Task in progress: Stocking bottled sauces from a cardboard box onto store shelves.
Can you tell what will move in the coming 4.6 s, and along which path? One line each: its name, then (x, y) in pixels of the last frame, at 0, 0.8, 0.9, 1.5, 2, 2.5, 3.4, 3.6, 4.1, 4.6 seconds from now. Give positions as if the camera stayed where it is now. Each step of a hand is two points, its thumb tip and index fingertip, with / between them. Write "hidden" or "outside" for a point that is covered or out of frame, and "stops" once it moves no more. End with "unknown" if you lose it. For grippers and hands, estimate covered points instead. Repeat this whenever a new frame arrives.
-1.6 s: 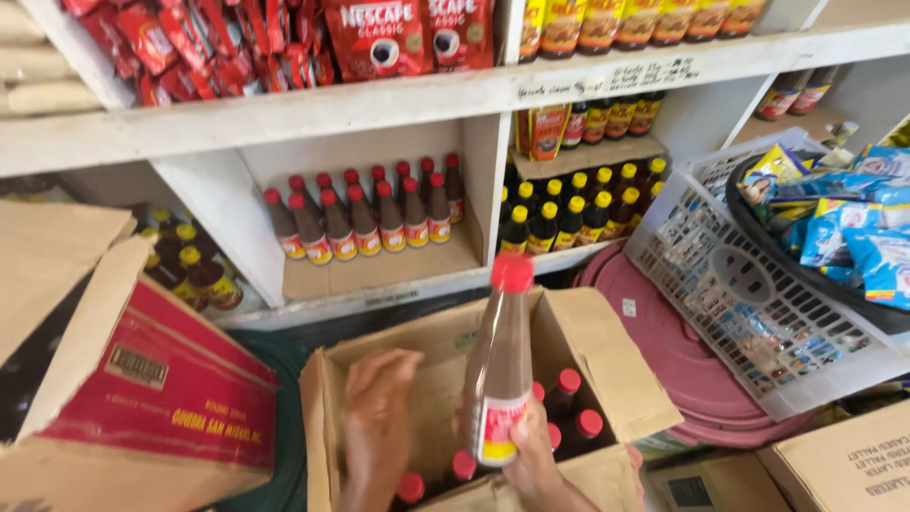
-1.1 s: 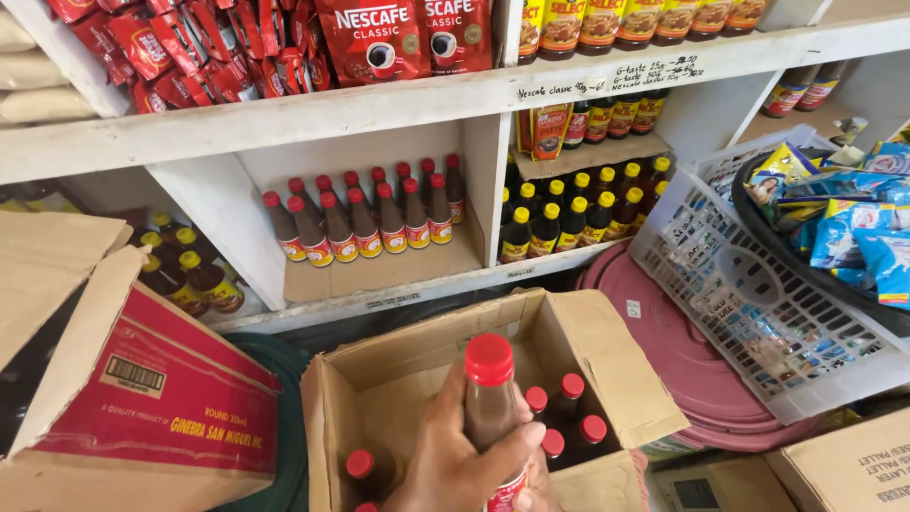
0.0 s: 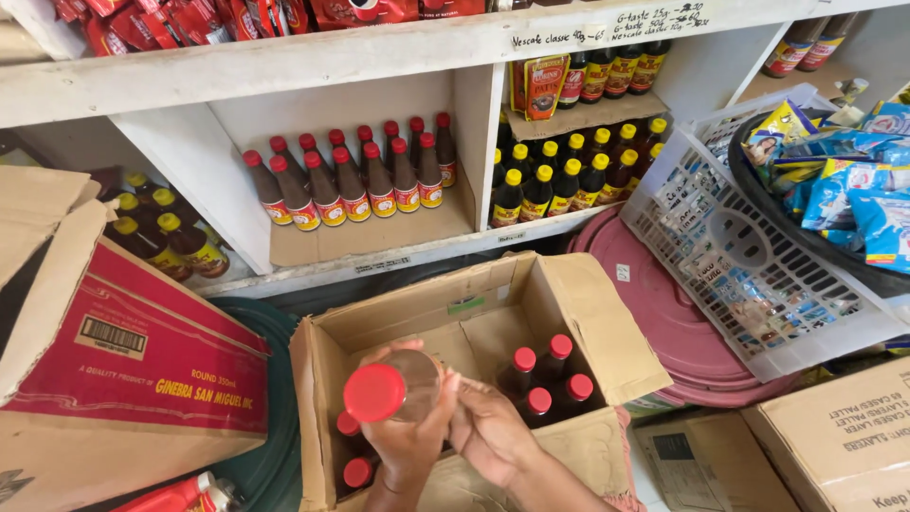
red-capped brown sauce bottle: (402, 388) (361, 377) (381, 369) (441, 355) (446, 361) (444, 353) (479, 273) (458, 275) (455, 268) (440, 184)
left hand: (454, 375)/(394, 345) (390, 397)/(370, 358) (401, 397)/(387, 357) (397, 360)/(436, 347) (400, 360)/(432, 339) (402, 344)/(421, 326) (428, 353)/(414, 314) (457, 332)/(428, 279) (468, 305)/(437, 260) (460, 216)/(429, 184)
right hand: (457, 380)/(434, 374) (469, 382)/(473, 330) (457, 390)/(459, 335) (454, 401)/(457, 347) (433, 410)/(460, 333) (427, 398)/(443, 341) (464, 310)/(478, 266) (444, 316)/(462, 269) (451, 295)/(466, 259) (433, 171)/(458, 166)

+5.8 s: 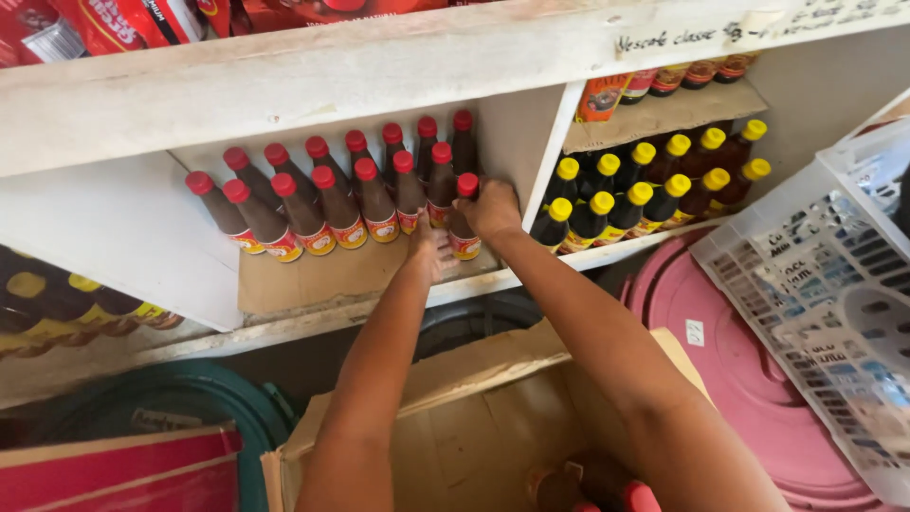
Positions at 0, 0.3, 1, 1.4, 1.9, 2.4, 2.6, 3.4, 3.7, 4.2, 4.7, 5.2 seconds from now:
red-capped brown sauce bottle: (464, 220) (471, 206) stops
red-capped brown sauce bottle: (555, 491) (555, 491) (555, 491) (555, 491) (555, 491) (555, 491) (555, 491) (572, 474) outside outside (458, 510) outside
left hand: (422, 208)/(445, 233) (424, 200)/(459, 221) (431, 196)/(459, 203) (425, 203)/(462, 213) (431, 205)/(452, 230) (486, 392)/(503, 374) (525, 469)/(528, 443) outside/(516, 482) outside outside outside outside
right hand: (454, 203)/(472, 190) (462, 189)/(477, 179) (474, 208)/(477, 213) (464, 236)/(460, 233) (462, 267)/(477, 265) outside outside outside outside outside outside outside

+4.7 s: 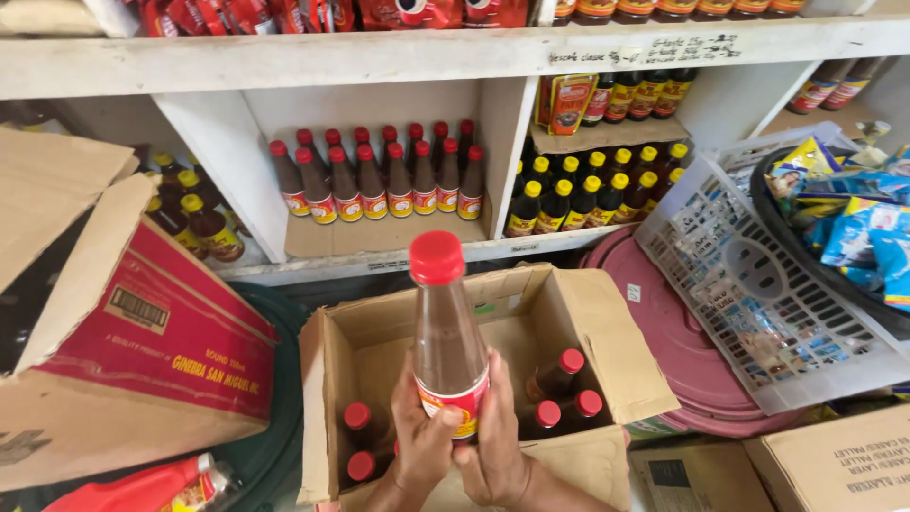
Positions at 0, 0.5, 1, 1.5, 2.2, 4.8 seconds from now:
red-capped brown sauce bottle: (448, 341) (470, 375) (463, 369) (481, 394) (521, 339) (439, 371)
left hand: (455, 407)/(444, 346) (480, 431)/(455, 362) (471, 420)/(442, 360) (435, 370)/(455, 368) (448, 396)/(434, 344) (481, 398)/(423, 343)
right hand: (472, 444)/(495, 364) (473, 346)/(497, 276) (500, 354)/(499, 355) (470, 366)/(467, 367) (528, 268)/(526, 272) outside/(618, 488)

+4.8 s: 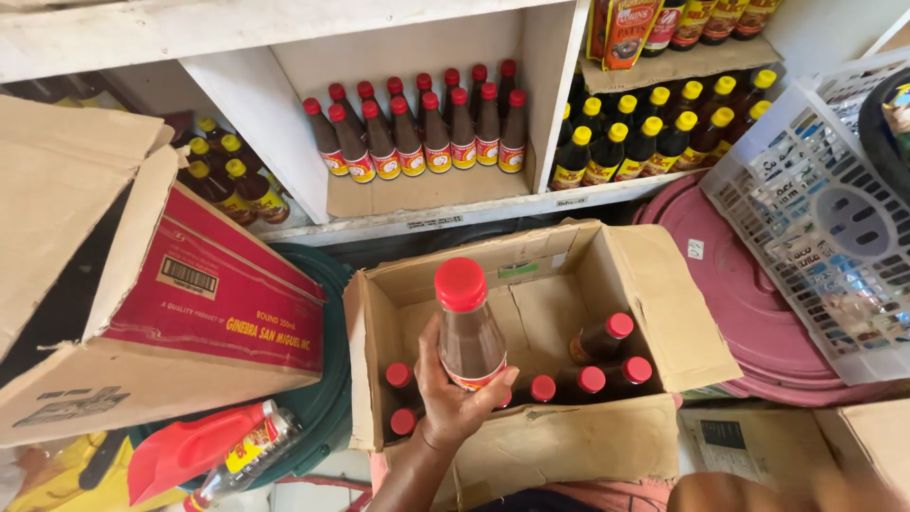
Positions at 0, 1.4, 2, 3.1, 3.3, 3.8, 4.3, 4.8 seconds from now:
red-capped brown sauce bottle: (469, 334) (453, 146) (475, 156) (485, 147) stops
left hand: (509, 370)/(448, 312) (415, 174)/(429, 139) (455, 166)/(457, 180) (451, 142)/(474, 168) (452, 138)/(475, 166) (457, 144)/(475, 166) (457, 138)/(479, 158) (452, 131)/(462, 151)
right hand: outside/(655, 480) (435, 122)/(457, 87) (465, 121)/(487, 113) (479, 123)/(491, 110) (479, 123)/(491, 111) (485, 128)/(490, 94) (484, 122)/(490, 101) (501, 130)/(499, 126)

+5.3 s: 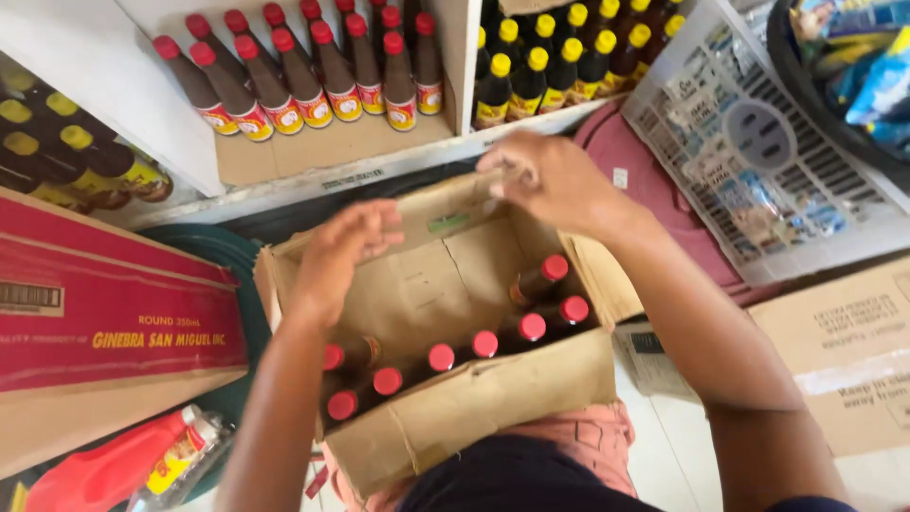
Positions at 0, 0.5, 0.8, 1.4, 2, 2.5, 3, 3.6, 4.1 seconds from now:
red-capped brown sauce bottle: (536, 282) (531, 279) (518, 272) (413, 236) (435, 274) (349, 225) (414, 254) (426, 309) (407, 304)
left hand: (374, 221)/(392, 212) (408, 311)/(418, 293) (408, 314)/(416, 297) (449, 338)/(403, 260) (440, 350)/(424, 301) (357, 310)/(335, 265) (322, 339)/(346, 278) (434, 408)/(423, 275) (414, 346)/(368, 302)
right hand: (495, 189)/(487, 166) (549, 289)/(542, 258) (532, 276)/(530, 250) (378, 243)/(353, 160) (376, 269)/(389, 250) (394, 384)/(409, 293) (356, 362)/(381, 270) (472, 280)/(401, 290) (444, 278)/(394, 269)

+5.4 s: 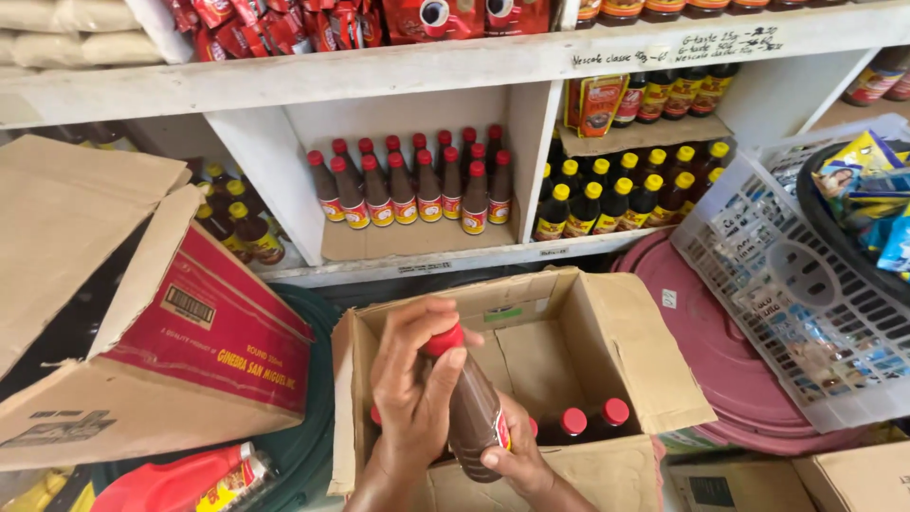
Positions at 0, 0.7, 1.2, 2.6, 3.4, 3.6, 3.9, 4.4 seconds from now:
red-capped brown sauce bottle: (471, 405) (467, 318) (436, 352) (458, 339) (509, 367) (509, 402) (505, 408) (502, 306)
left hand: (455, 347)/(451, 316) (463, 374)/(447, 319) (481, 360)/(429, 331) (418, 355)/(486, 358) (429, 350)/(436, 332) (441, 458)/(449, 414) outside/(526, 496) (505, 374)/(473, 296)
right hand: (489, 453)/(458, 388) (481, 381)/(480, 338) (475, 333)/(447, 329) (462, 313)/(452, 274) (506, 394)/(510, 338) (514, 450)/(512, 423) (522, 475)/(522, 453) (502, 298)/(512, 264)

